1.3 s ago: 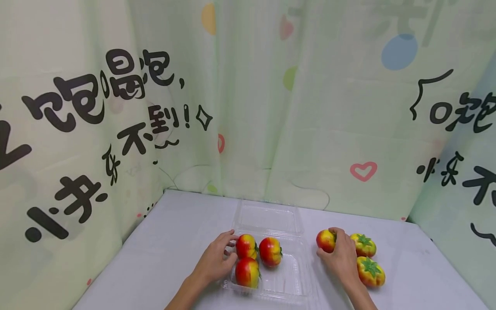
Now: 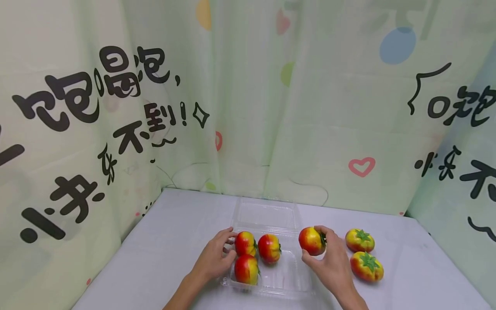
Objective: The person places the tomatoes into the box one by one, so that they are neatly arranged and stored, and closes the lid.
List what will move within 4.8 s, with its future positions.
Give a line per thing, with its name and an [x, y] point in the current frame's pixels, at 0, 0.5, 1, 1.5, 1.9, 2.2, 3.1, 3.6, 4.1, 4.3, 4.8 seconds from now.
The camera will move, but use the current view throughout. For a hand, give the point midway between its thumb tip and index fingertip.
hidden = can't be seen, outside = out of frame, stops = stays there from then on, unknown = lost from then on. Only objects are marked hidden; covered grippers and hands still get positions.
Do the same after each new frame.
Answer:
red and yellow tomato: [312, 240] [301, 247] [292, 254] [283, 260] [279, 263] [275, 267] [271, 272] stops
right hand: [315, 238] [304, 244] [295, 250] [285, 256] [282, 259] [277, 261] [273, 266] [274, 265] [269, 265] stops

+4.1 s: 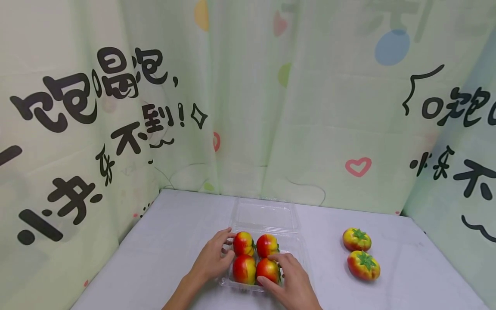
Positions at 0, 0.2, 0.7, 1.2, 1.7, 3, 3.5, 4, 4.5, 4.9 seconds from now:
right hand: [268, 265] [266, 264] [266, 263] [277, 259] [298, 252] [335, 248] [347, 248] [354, 250] [362, 256] [365, 259]

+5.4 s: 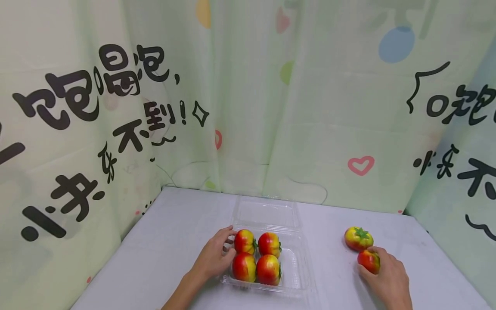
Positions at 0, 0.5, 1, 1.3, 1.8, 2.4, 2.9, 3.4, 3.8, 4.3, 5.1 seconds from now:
red and yellow tomato: [370, 262] [361, 258] [349, 254] [342, 252] [331, 248] [319, 245] [310, 241] [300, 242] [294, 244] [290, 248] [289, 248]
right hand: [369, 258] [360, 252] [348, 247] [342, 245] [330, 242] [320, 240] [312, 236] [301, 237] [296, 238] stops

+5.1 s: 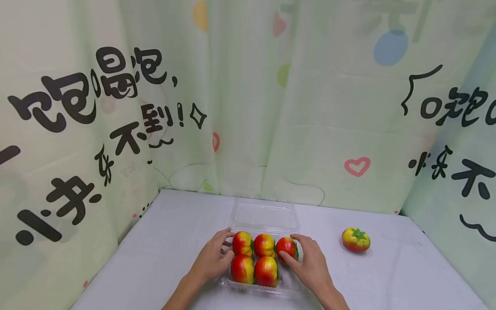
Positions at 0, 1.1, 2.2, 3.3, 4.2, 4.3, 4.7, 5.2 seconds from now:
right hand: [291, 242] [308, 244] [328, 239] [342, 231] [349, 230] [349, 230] [350, 229] [354, 234]

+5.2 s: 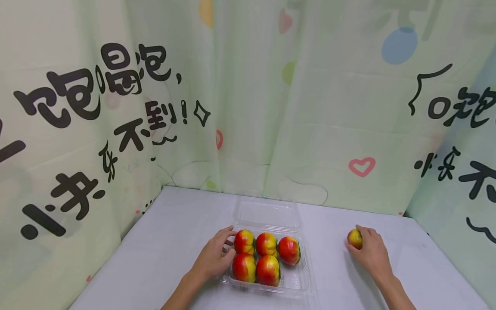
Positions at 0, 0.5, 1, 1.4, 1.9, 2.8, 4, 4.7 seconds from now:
red and yellow tomato: [358, 239] [360, 240] [361, 241] [362, 241] [362, 242] [357, 244] [341, 246] [334, 248]
right hand: [357, 235] [362, 237] [363, 238] [364, 239] [364, 239] [359, 240] [344, 242] [337, 244]

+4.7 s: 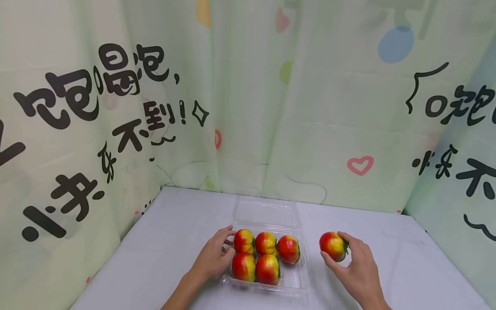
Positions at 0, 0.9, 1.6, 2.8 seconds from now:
red and yellow tomato: [333, 246] [315, 253] [301, 258] [293, 270]
right hand: [336, 242] [319, 247] [305, 252] [293, 264]

